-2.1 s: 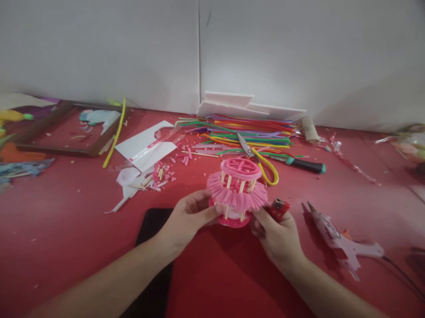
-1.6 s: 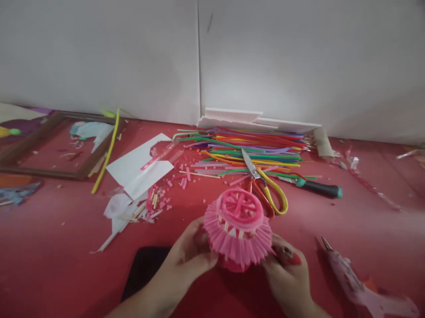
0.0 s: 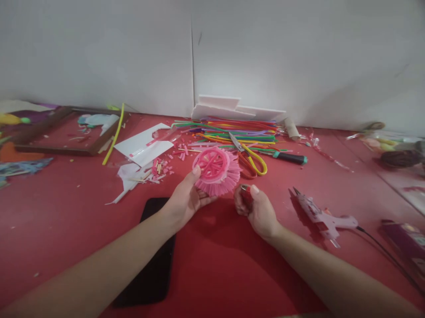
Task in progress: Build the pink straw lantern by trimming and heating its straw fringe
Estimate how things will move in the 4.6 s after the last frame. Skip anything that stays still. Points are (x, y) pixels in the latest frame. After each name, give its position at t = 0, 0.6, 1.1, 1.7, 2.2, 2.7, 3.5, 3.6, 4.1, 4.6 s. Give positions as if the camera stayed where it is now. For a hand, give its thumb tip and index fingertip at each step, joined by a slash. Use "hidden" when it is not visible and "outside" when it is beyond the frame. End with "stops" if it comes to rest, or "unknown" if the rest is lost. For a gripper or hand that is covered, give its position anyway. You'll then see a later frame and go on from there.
red lighter: (246, 197) (246, 200) (241, 203) (240, 201) (243, 198) (245, 196) (242, 202) (241, 201) stops
right hand: (246, 184)/(239, 206) (243, 190)/(243, 211) (238, 196)/(240, 213) (237, 194)/(240, 210) (240, 191)/(241, 207) (241, 188)/(242, 205) (241, 194)/(240, 210) (240, 194)/(240, 210) (237, 199)/(243, 213) (236, 198)/(242, 212)

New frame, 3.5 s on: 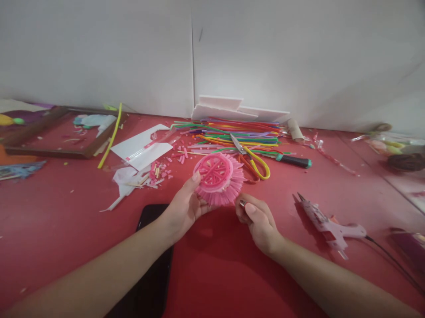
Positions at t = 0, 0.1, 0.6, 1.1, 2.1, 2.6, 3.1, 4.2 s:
pink straw lantern: (218, 178) (218, 178) (219, 178) (218, 179) (225, 181) (221, 184) (210, 180) (216, 180)
red lighter: (244, 210) (244, 209) (241, 210) (240, 209) (258, 200) (257, 203) (246, 207) (243, 214)
left hand: (203, 169)/(214, 173) (203, 169)/(214, 173) (202, 170)/(213, 173) (202, 170)/(214, 174) (188, 180)/(221, 176) (201, 179)/(217, 178) (188, 168)/(204, 172) (195, 170)/(210, 174)
right hand: (244, 202)/(243, 218) (242, 202)/(242, 219) (239, 207)/(246, 221) (238, 206)/(244, 220) (240, 200)/(242, 206) (240, 201)/(239, 207) (245, 208)/(232, 214) (239, 211)/(242, 225)

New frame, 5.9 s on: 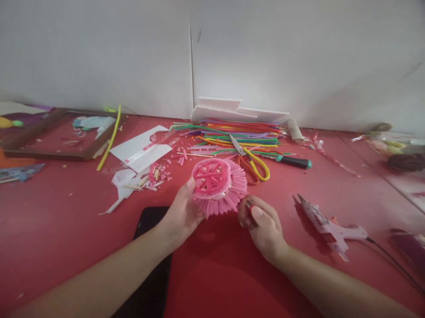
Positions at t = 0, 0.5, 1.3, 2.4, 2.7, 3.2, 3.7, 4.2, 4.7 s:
pink straw lantern: (218, 185) (218, 186) (220, 191) (222, 187) (225, 182) (230, 177) (231, 178) (228, 177) (215, 167)
red lighter: (250, 209) (249, 214) (261, 208) (256, 208) (258, 199) (259, 196) (268, 196) (269, 192) (266, 190)
left hand: (201, 175)/(214, 182) (199, 174)/(213, 181) (200, 176)/(216, 182) (198, 180)/(213, 177) (196, 174)/(209, 177) (197, 174)/(208, 176) (216, 193)/(208, 181) (218, 196)/(207, 187) (214, 189)/(200, 182)
right hand: (251, 204)/(247, 223) (244, 209)/(246, 226) (240, 203)/(238, 196) (235, 204)/(234, 205) (238, 197)/(247, 206) (240, 192)/(249, 204) (241, 194)/(250, 197) (244, 188)/(249, 189) (254, 182)/(243, 191)

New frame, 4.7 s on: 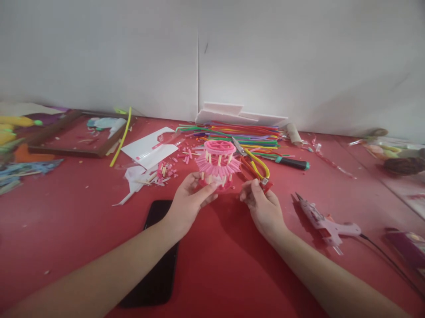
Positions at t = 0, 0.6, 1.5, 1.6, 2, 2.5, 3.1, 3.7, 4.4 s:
pink straw lantern: (218, 164) (227, 170) (229, 169) (230, 171) (230, 173) (224, 180) (221, 180) (221, 180) (212, 175)
red lighter: (266, 186) (263, 187) (261, 188) (262, 188) (260, 194) (259, 207) (262, 201) (257, 199) (251, 197)
left hand: (218, 184)/(205, 178) (222, 183)/(215, 181) (217, 179)/(217, 182) (218, 180)/(217, 184) (210, 172)/(217, 180) (225, 187)/(223, 180) (225, 191)/(217, 177) (227, 196)/(212, 176) (219, 186)/(204, 172)
right hand: (254, 179)/(244, 188) (244, 183)/(242, 179) (243, 184)/(243, 184) (242, 185)/(243, 185) (238, 190)/(239, 192) (234, 199)/(236, 199) (240, 198)/(241, 201) (242, 195)/(250, 211) (239, 194)/(236, 195)

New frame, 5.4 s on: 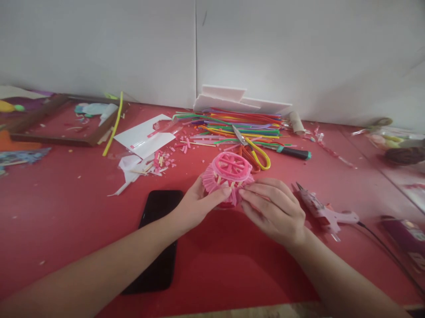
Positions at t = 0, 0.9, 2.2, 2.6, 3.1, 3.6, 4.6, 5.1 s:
pink straw lantern: (228, 178) (231, 180) (223, 172) (225, 175) (225, 174) (222, 171) (219, 169) (220, 167)
left hand: (231, 187)/(226, 179) (236, 190)/(233, 180) (227, 188)/(219, 170) (230, 194)/(219, 175) (229, 194)/(218, 175) (229, 187)/(217, 169) stops
right hand: (243, 198)/(236, 195) (242, 200)/(238, 200) (245, 195)/(239, 203) (238, 198)/(243, 209) (241, 199)/(244, 207) (244, 196)/(242, 192) (249, 198)/(238, 192) (250, 206)/(237, 195)

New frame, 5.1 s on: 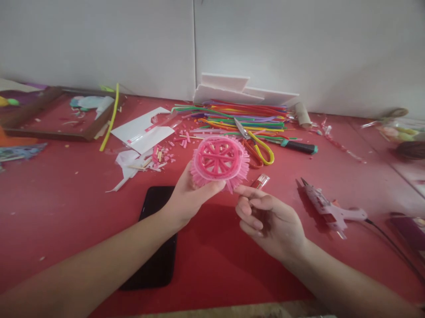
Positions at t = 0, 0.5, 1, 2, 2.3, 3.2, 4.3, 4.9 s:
pink straw lantern: (220, 163) (216, 160) (230, 168) (213, 156) (207, 152) (221, 159) stops
red lighter: (260, 183) (260, 183) (258, 187) (256, 191) (257, 182) (249, 202) (241, 203) (241, 202)
left hand: (225, 179)/(216, 164) (223, 175)/(213, 161) (233, 188)/(230, 167) unknown
right hand: (252, 204)/(238, 192) (254, 204)/(242, 196) (246, 185)/(241, 178) (265, 190)/(248, 184) (259, 189)/(253, 182) (244, 191)/(244, 212) (237, 192)/(238, 214) (237, 192)/(237, 214)

